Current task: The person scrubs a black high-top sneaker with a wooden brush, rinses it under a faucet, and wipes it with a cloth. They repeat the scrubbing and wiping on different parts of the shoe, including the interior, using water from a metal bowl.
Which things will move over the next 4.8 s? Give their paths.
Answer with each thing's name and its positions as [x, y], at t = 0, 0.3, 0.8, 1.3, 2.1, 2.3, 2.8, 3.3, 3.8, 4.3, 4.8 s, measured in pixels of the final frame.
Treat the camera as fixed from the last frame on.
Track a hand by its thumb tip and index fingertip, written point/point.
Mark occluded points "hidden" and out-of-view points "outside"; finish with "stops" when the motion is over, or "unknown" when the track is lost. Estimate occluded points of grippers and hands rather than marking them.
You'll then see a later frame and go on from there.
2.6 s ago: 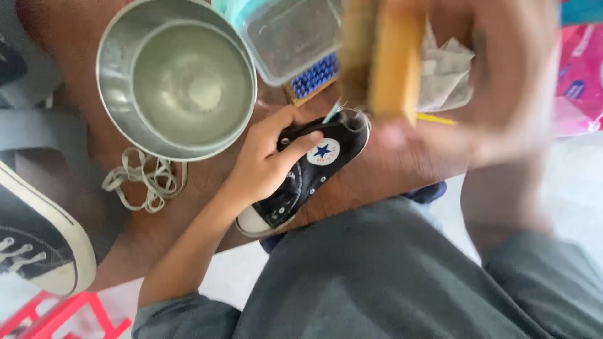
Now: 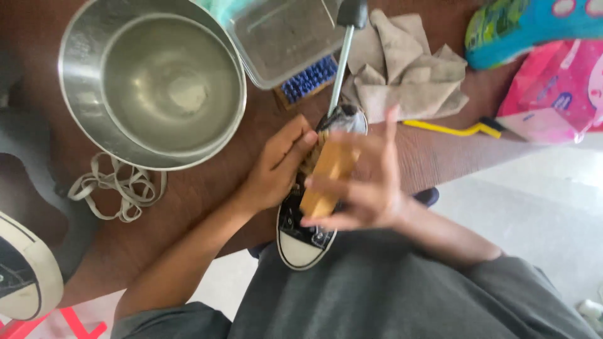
black high-top sneaker with spring shoe tree: [316, 188] [314, 191] [311, 192] [316, 189] [357, 173] [358, 170] [355, 168] [346, 147] [343, 151] [345, 179] [319, 207]
wooden brush with brown bristles: [327, 176] [319, 181] [359, 110] [390, 143] [419, 127] [430, 140] [435, 153] [406, 135] [412, 142] [398, 140] [395, 204]
left hand: [312, 134]/[302, 154] [309, 129]/[301, 151] [306, 127]/[299, 148] [340, 144]/[318, 134] [380, 190]/[384, 197] [394, 194]/[384, 213] [397, 191]/[383, 211] [378, 168]/[370, 183] [378, 179]/[369, 196] [405, 228]/[388, 228] [364, 247]/[365, 246]
right hand: [305, 195]/[324, 158] [314, 201]/[314, 177] [330, 150]/[361, 110] [377, 178]/[395, 133] [430, 163]/[406, 125] [459, 158]/[406, 136] [443, 121]/[411, 140] [439, 129]/[390, 126] [447, 135]/[402, 154] [465, 124]/[363, 141] [449, 236]/[352, 178]

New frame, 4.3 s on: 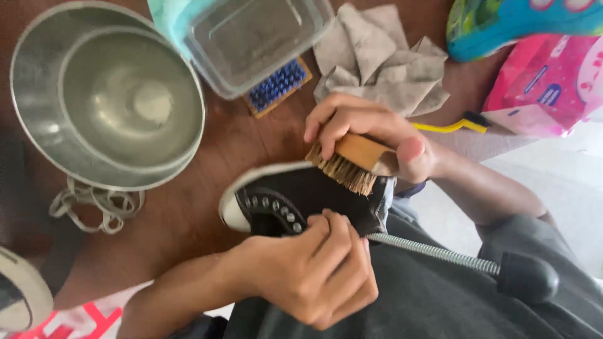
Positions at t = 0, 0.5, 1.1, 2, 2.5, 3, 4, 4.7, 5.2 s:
black high-top sneaker with spring shoe tree: [306, 198] [290, 219] [292, 232] [284, 231] [274, 219] [285, 224] [294, 219] [285, 221] [344, 186]
wooden brush with brown bristles: [353, 160] [361, 220] [324, 209] [299, 203] [339, 256] [306, 220] [312, 185] [295, 186] [457, 175]
left hand: [366, 248]/[351, 247] [335, 259]/[336, 258] [319, 279]/[312, 277] [292, 273]/[296, 271] [289, 262]/[297, 266] [297, 255]/[305, 262] [297, 253]/[308, 260] [296, 252]/[316, 252] [374, 205]/[339, 193]
right hand: [410, 153]/[326, 155] [415, 251]/[317, 193] [364, 253]/[292, 208] [332, 254]/[293, 225] [366, 295]/[330, 258] [337, 259]/[303, 227] [342, 223]/[312, 195] [317, 218]/[264, 180] [483, 215]/[457, 154]

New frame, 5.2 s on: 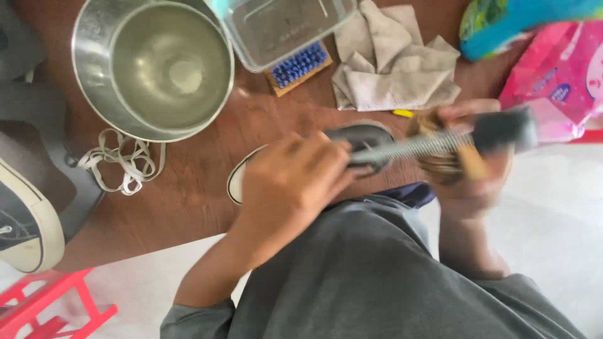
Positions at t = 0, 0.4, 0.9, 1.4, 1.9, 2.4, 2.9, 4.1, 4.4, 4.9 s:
black high-top sneaker with spring shoe tree: [344, 151] [334, 137] [313, 140] [304, 132] [294, 133] [305, 123] [297, 145] [324, 149] [304, 154] [304, 154]
wooden brush with brown bristles: [450, 151] [342, 177] [358, 139] [315, 185] [347, 101] [307, 167] [349, 103] [419, 189] [378, 195] [242, 179]
left hand: [370, 170]/[338, 158] [343, 118]/[314, 136] [317, 102]/[299, 122] [298, 91]/[284, 117] [288, 92]/[276, 119] [291, 100]/[289, 125] [291, 98]/[292, 116] [361, 142]/[359, 122] [358, 223]/[349, 170] [260, 189]/[231, 171]
right hand: [472, 184]/[451, 134] [316, 200]/[348, 163] [320, 173]/[374, 132] [288, 211]/[301, 183] [304, 168]/[357, 85] [282, 203]/[297, 172] [296, 165]/[373, 90] [492, 190]/[415, 166] [444, 174]/[373, 171] [360, 170]/[335, 161]

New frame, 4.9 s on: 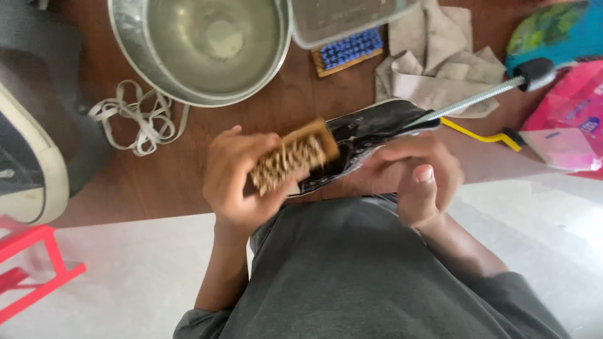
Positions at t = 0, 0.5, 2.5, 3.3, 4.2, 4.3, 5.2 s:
black high-top sneaker with spring shoe tree: [351, 141] [351, 141] [394, 122] [364, 129] [363, 142] [364, 143] [330, 135]
wooden brush with brown bristles: [292, 158] [276, 121] [259, 118] stops
light grey cloth: [438, 61] [438, 61] [504, 159] [464, 192] [470, 215] [455, 205] [392, 139]
left hand: [300, 171]/[273, 148] [280, 131]/[258, 104] [413, 109]/[400, 95] [417, 180]/[428, 165] [367, 151]/[347, 115] [363, 145]/[344, 131] [319, 122]/[318, 145]
right hand: [422, 169]/[381, 155] [419, 143]/[409, 154] [545, 139]/[548, 131] [357, 190]/[353, 187] [444, 235]/[414, 197] [435, 239]/[420, 216] [375, 163]/[380, 160]

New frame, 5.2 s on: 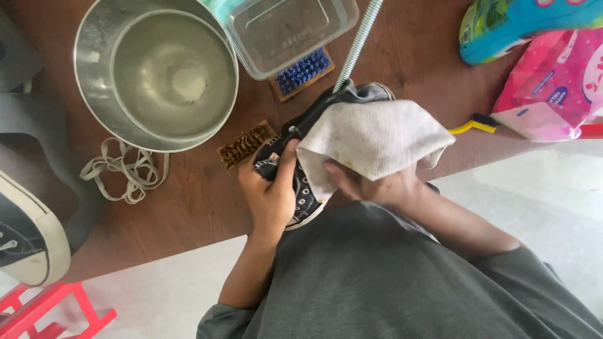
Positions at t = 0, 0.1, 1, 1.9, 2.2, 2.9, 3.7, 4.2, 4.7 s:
black high-top sneaker with spring shoe tree: [303, 151] [300, 151] [301, 153] [292, 140] [276, 136] [289, 139] [298, 133] [294, 138] [291, 135]
light grey cloth: [372, 141] [370, 142] [381, 135] [362, 150] [358, 141] [339, 161] [318, 187] [357, 155] [346, 141]
left hand: [292, 140]/[296, 162] [294, 139]/[296, 164] [281, 135]/[283, 162] [256, 132]/[261, 151] [244, 129]/[252, 149] [255, 139]/[262, 154] [270, 126]/[273, 142] [258, 129]/[261, 127] [260, 129]/[256, 141]
right hand: [361, 166]/[366, 163] [355, 171]/[359, 166] [333, 169]/[325, 165] [309, 211]/[289, 209] [344, 197]/[338, 185] [341, 152]/[351, 125] [307, 188]/[315, 168] [306, 232]/[297, 229] [315, 171]/[314, 162]

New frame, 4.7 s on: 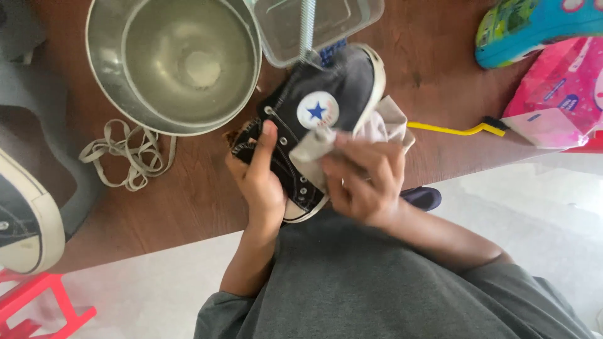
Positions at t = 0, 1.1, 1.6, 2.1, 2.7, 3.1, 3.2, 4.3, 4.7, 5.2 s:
black high-top sneaker with spring shoe tree: [309, 127] [318, 136] [315, 131] [327, 128] [332, 132] [335, 140] [337, 148] [316, 183] [321, 174] [349, 174]
light grey cloth: [363, 137] [370, 131] [372, 144] [384, 132] [377, 141] [373, 153] [376, 148] [374, 139] [380, 146] [394, 161]
left hand: [277, 119]/[271, 132] [286, 127]/[290, 155] [287, 129]/[293, 158] [297, 131]/[306, 160] [300, 132]/[305, 161] [304, 136]/[309, 162] [303, 143]/[306, 168] [277, 161]/[276, 184] [294, 171]/[288, 159] [365, 158]/[366, 138]
right hand: [330, 166]/[329, 157] [381, 127]/[377, 120] [353, 176]/[334, 177] [347, 158]/[319, 153] [354, 179]/[339, 198] [375, 174]/[373, 175] [378, 168]/[387, 167] [390, 172]/[384, 129] [387, 142]/[381, 116] [392, 132]/[402, 139]

